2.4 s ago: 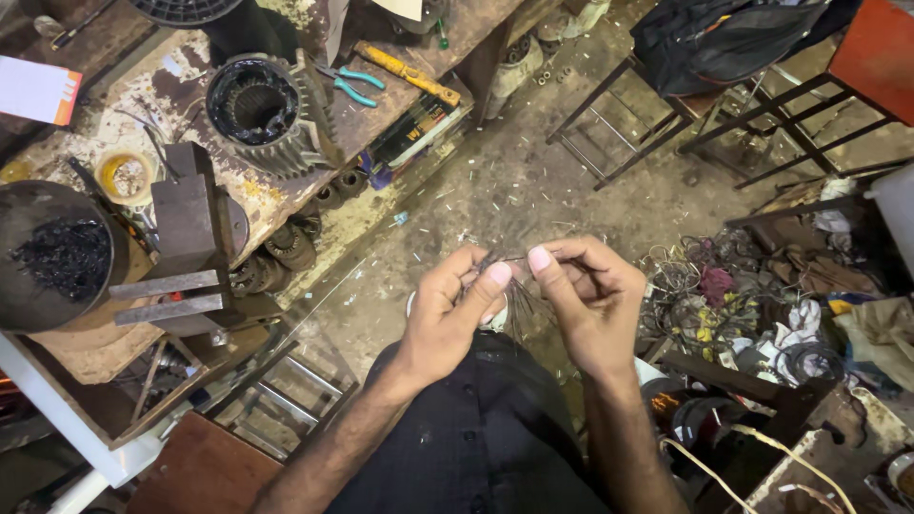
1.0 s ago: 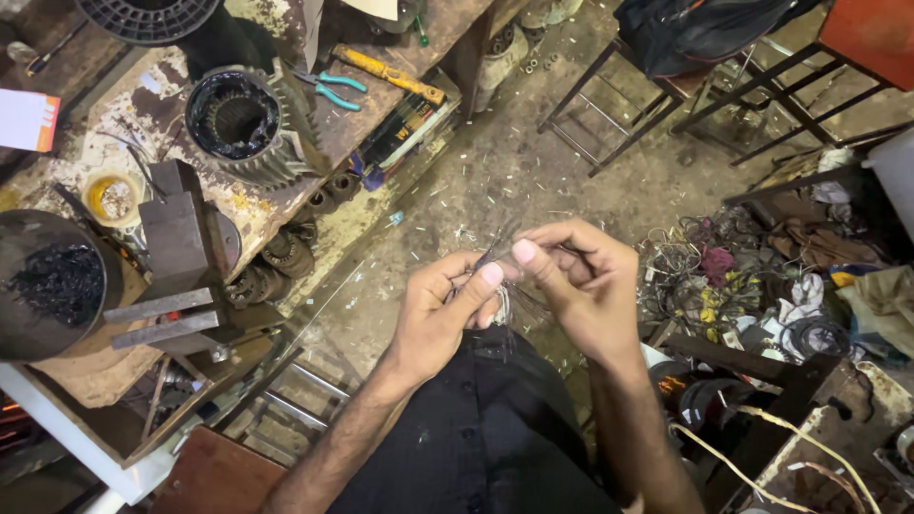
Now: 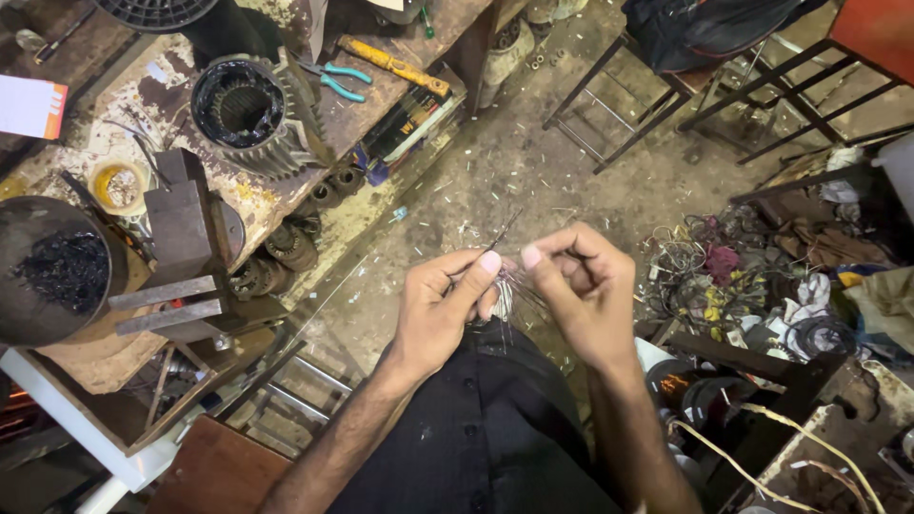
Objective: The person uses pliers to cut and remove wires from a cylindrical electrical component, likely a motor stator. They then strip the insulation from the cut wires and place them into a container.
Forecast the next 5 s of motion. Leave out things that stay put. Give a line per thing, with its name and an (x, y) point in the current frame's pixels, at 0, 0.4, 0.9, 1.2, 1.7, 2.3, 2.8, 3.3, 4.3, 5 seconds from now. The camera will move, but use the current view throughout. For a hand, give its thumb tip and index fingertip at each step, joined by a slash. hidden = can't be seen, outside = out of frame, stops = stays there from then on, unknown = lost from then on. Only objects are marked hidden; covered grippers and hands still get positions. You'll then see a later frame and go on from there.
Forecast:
bundle of thin dark wire strands: (501, 271) (500, 286) (500, 286) (512, 285) (579, 293) (651, 312) (654, 314) (651, 323) (655, 322) (647, 320)
left hand: (492, 262)/(513, 270) (491, 264)/(511, 286) (486, 263)/(508, 284) (499, 263)/(522, 270) (563, 264)/(586, 265) (639, 294)/(649, 298) (649, 303)/(652, 298) (642, 303)/(658, 300) (642, 304)/(639, 293) (636, 301)/(638, 301)
right hand: (531, 257)/(534, 260) (526, 285)/(528, 284) (533, 267)/(533, 258) (541, 273)/(544, 260) (596, 282)/(610, 257) (690, 295)/(691, 271) (688, 277)/(691, 269) (696, 277)/(692, 276) (669, 298)/(671, 279) (656, 297)/(656, 281)

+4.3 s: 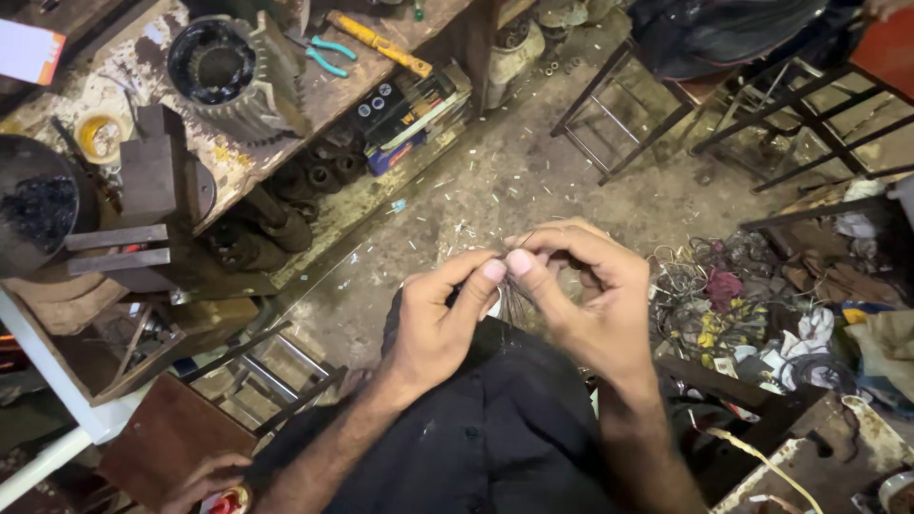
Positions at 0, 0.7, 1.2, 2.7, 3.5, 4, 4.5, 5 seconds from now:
teal-handled pliers: (314, 49) (314, 49) (314, 49) (314, 49) (314, 49) (314, 49) (314, 49) (334, 109)
left hand: (498, 270)/(505, 263) (494, 267)/(506, 271) (511, 272)/(520, 267) (631, 324)/(632, 307) (374, 239)/(372, 237) (236, 270)/(243, 255) (120, 195)/(118, 170) (98, 145)/(88, 128)
right hand: (518, 264)/(520, 245) (514, 266)/(515, 249) (529, 268)/(530, 252) (649, 379)/(709, 313) (425, 234)/(395, 218) (282, 231)/(236, 242) (276, 153)/(263, 132) (318, 139)/(308, 97)

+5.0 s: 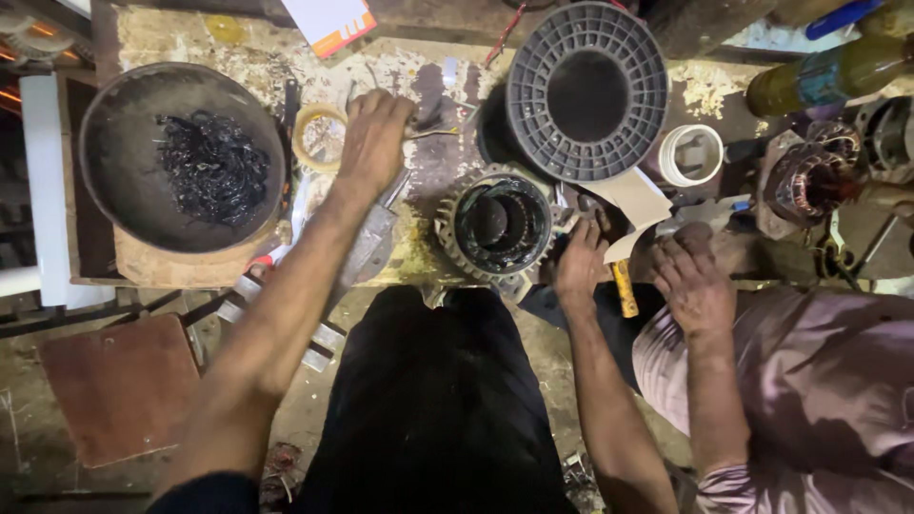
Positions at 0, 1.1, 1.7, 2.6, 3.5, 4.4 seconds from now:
teal-handled pliers: (574, 217) (556, 308) (547, 324) (529, 285) (526, 297) (511, 298)
left hand: (399, 125)/(411, 106) (476, 218)/(485, 166) (485, 213)/(490, 160) (488, 209)/(496, 157) stops
right hand: (555, 258)/(586, 222) (557, 311)/(550, 319) (546, 332)/(541, 335) (543, 325)/(537, 309) (523, 322)/(534, 320) (498, 311)/(503, 313)

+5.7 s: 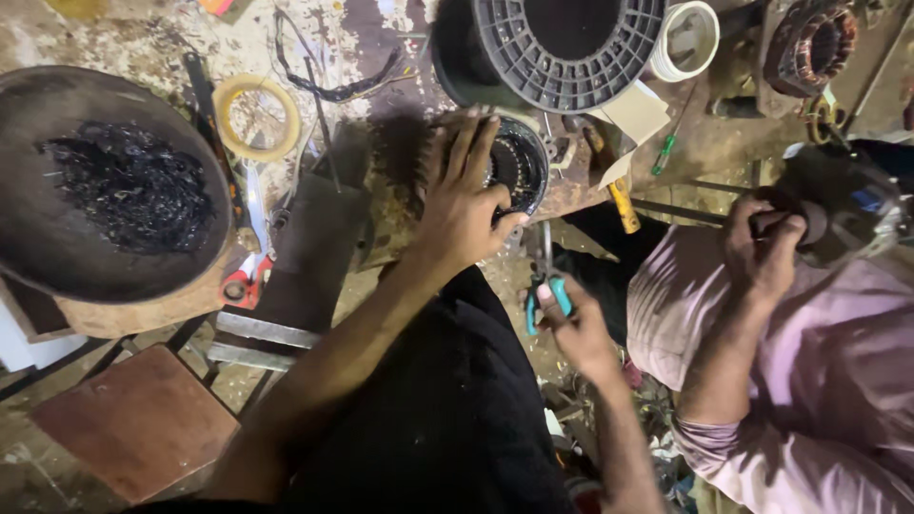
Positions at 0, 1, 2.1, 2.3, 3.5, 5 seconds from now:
teal-handled pliers: (546, 283) (559, 246) (546, 242) (540, 244) (536, 250) (529, 250)
motor stator in finned housing: (497, 168) (489, 172) (503, 184) (509, 186) (510, 193) (500, 187)
left hand: (522, 229)/(498, 208) (516, 220)/(480, 184) (500, 147)/(501, 118) (498, 149)/(502, 127) (500, 149)/(499, 140) (496, 142)/(494, 136)
right hand: (541, 291)/(534, 280) (573, 260)/(538, 214) (552, 262)/(562, 232) (538, 258)/(556, 232) (527, 276)/(543, 250) (535, 278)/(540, 258)

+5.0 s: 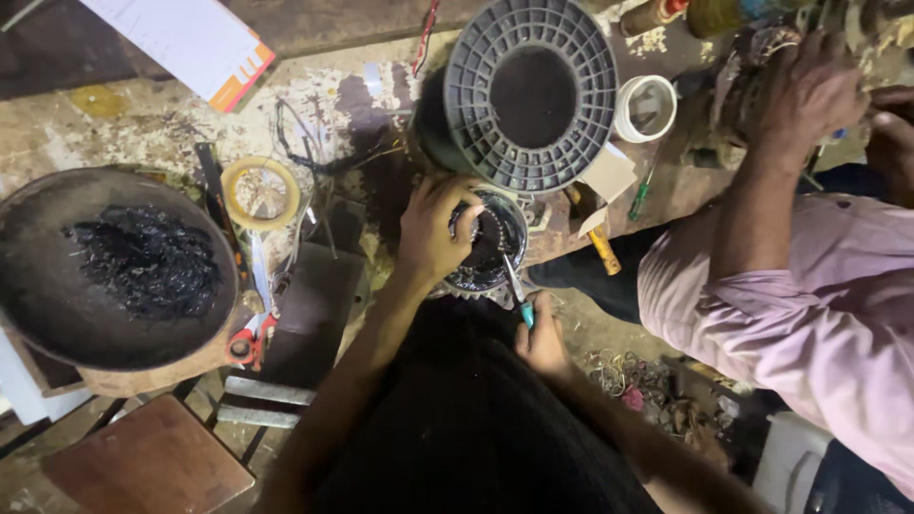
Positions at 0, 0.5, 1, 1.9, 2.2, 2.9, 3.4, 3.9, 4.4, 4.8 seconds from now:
teal-handled pliers: (520, 296) (515, 291) (536, 298) (525, 292) (524, 287) (539, 287) (537, 291) (535, 274) (507, 352) (522, 346)
motor stator in finned housing: (481, 243) (482, 241) (490, 247) (489, 245) (488, 249) (489, 247) (493, 259) (500, 246) (507, 246) (512, 250)
left hand: (475, 204)/(472, 199) (471, 205)/(471, 194) (482, 208)/(477, 202) (480, 212)/(479, 203) (482, 213)/(479, 201) (483, 207)/(476, 200) (483, 214)/(482, 202) (457, 221)/(444, 214) (518, 256)/(498, 240) (514, 241)/(492, 241)
right hand: (527, 322)/(530, 302) (516, 319)/(533, 298) (540, 314)/(533, 310) (518, 318)/(529, 315) (524, 304)/(537, 284) (538, 319)/(537, 308) (537, 299)/(546, 279) (545, 304)/(555, 269) (520, 345)/(484, 349) (537, 334)/(494, 344)

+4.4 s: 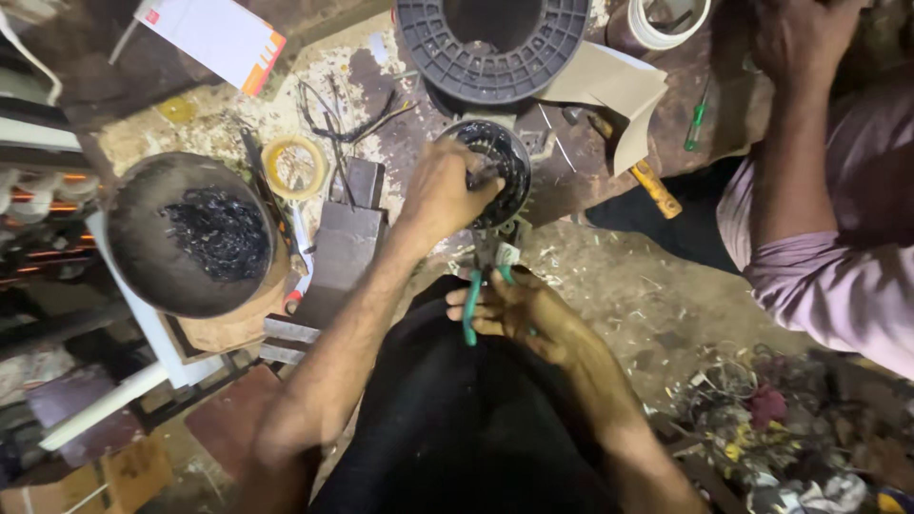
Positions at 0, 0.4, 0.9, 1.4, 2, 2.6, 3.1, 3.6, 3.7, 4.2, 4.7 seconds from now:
teal-handled pliers: (486, 278) (498, 271) (478, 275) (452, 254) (467, 235) (442, 260) (451, 244) (447, 237) (442, 250) (442, 243) (445, 239)
motor stator in finned housing: (483, 176) (492, 181) (479, 182) (466, 174) (462, 161) (454, 185) (450, 176) stops
left hand: (494, 184)/(476, 171) (492, 171)/(472, 174) (487, 176)/(461, 182) (480, 180)/(464, 176) (432, 183)/(444, 169) (454, 166)/(454, 157) (427, 194)/(439, 184) (428, 182)/(435, 170) (439, 167)/(444, 156) (427, 179)/(439, 171) (392, 201)/(402, 188)
right hand: (495, 270)/(465, 278) (510, 257)/(471, 270) (489, 256)/(449, 271) (468, 236)/(438, 246) (452, 247)/(475, 229) (454, 249)/(424, 246) (429, 255)/(449, 248) (430, 249)/(455, 242) (437, 252)/(439, 247) (444, 240)/(435, 247) (428, 251)/(448, 241)

